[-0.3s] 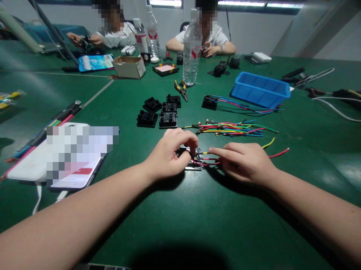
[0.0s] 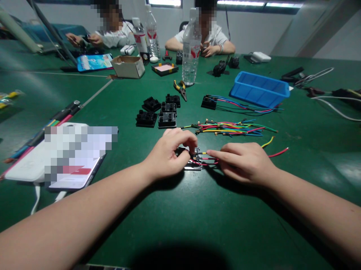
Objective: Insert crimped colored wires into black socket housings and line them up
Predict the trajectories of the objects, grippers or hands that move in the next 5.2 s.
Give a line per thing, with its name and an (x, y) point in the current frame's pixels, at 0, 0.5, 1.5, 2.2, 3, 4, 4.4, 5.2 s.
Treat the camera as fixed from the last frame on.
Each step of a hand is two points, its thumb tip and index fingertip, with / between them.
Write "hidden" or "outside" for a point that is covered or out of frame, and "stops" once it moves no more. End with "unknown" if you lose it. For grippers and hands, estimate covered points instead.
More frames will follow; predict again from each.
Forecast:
yellow-green crimped wire: (240, 152) (239, 152) (239, 153) (242, 154) (240, 156) (262, 149) (261, 150) (241, 157)
left hand: (186, 151)/(195, 152) (186, 151)/(197, 152) (187, 150)/(200, 151) (187, 146)/(197, 140) (199, 152)/(203, 149) (193, 144)/(197, 145) (184, 137)/(192, 140) (195, 150)/(202, 156)
right hand: (221, 164)/(207, 154) (220, 164)/(207, 154) (219, 166)/(207, 155) (218, 165)/(206, 155) (217, 165)/(203, 156) (220, 164)/(206, 159) (221, 164)/(208, 159) (230, 137)/(227, 126)

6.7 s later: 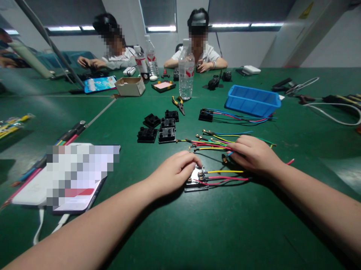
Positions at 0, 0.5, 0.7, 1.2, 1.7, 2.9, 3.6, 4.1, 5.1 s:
short red crimped wire: hidden hidden hidden (213, 150) (214, 151) (212, 154) (212, 156) (213, 154) (209, 162)
short blue crimped wire: (228, 155) (224, 155) (225, 154) (234, 160) (234, 165) (237, 166) (237, 166) (241, 162) hidden
left hand: (195, 164)/(201, 169) (195, 162)/(199, 164) (184, 152)/(189, 153) (187, 155)/(188, 150) (186, 153)/(187, 153) (188, 153)/(189, 151) (189, 150)/(188, 155) (190, 150)/(187, 156) (195, 157)/(192, 163)
right hand: (231, 152)/(227, 150) (228, 154)/(225, 150) (229, 153)/(225, 149) (235, 154)/(228, 151) (234, 159)/(226, 155) (229, 158)/(227, 159) (229, 159)/(226, 161) (228, 163)/(227, 154) (221, 162)/(219, 153)

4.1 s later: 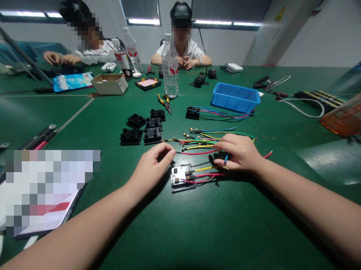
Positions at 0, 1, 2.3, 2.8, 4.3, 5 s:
short red crimped wire: (200, 153) (196, 161) (193, 159) (189, 163) (184, 166) (186, 168)
left hand: (176, 151)/(174, 157) (181, 158)/(179, 164) (183, 164)/(184, 158) (182, 163)/(185, 163) (173, 172)/(179, 168) (175, 173)/(180, 170)
right hand: (213, 160)/(213, 151) (207, 160)/(205, 151) (214, 165)/(194, 161) (208, 173)/(190, 164) (202, 184)/(186, 168) (204, 181)/(188, 169)

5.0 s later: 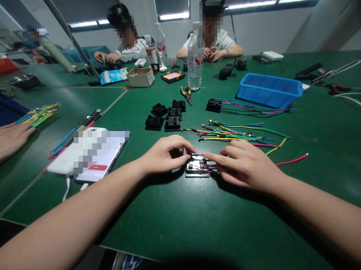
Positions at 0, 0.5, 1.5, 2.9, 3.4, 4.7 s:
black socket housing with red lead: (197, 167) (197, 166) (197, 165) (197, 167) (197, 166) (202, 158)
yellow-green crimped wire: (274, 150) (274, 150) (274, 150) (274, 150) (274, 150) (276, 157)
left hand: (190, 157)/(195, 155) (189, 150)/(193, 151) (191, 149)/(194, 151) (196, 152)/(195, 156) (197, 152)/(196, 155) (197, 166)/(204, 146)
right hand: (218, 169)/(203, 155) (218, 169)/(203, 156) (218, 168)/(205, 157) (218, 167)/(204, 156) (217, 168)/(203, 156) (216, 167)/(225, 172)

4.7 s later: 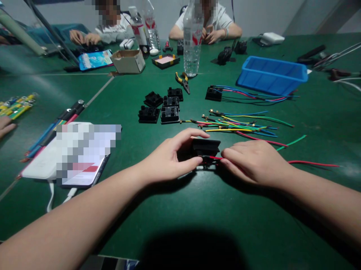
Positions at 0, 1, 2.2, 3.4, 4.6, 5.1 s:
black socket housing with red lead: (206, 151) (203, 149) (198, 139) (192, 145) (196, 159) (194, 159)
yellow-green crimped wire: (284, 147) (289, 144) (278, 143) (271, 143) (276, 148) (277, 147)
left hand: (203, 161)/(209, 139) (202, 159)/(207, 140) (198, 150)/(203, 131) (191, 140)/(195, 135) (196, 142)/(197, 146) (195, 141)/(198, 144)
right hand: (223, 161)/(230, 166) (223, 155)/(218, 135) (203, 147)/(203, 126) (203, 156)/(207, 148) (208, 165)/(214, 159) (207, 163)/(203, 150)

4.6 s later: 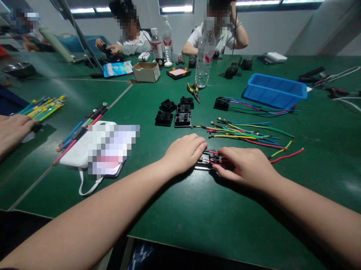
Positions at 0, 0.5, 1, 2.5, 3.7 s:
black socket housing with red lead: (205, 160) (205, 159) (206, 157) (224, 161) (221, 158)
yellow-green crimped wire: (277, 153) (277, 151) (278, 150) (259, 146) (267, 145)
left hand: (206, 144)/(206, 149) (206, 144)/(208, 147) (207, 145)/(207, 145) (228, 164)/(227, 157) (223, 158)/(223, 154)
right hand: (216, 165)/(221, 161) (216, 163)/(212, 151) (213, 164)/(211, 154) (229, 161)/(228, 153) (230, 166)/(223, 150)

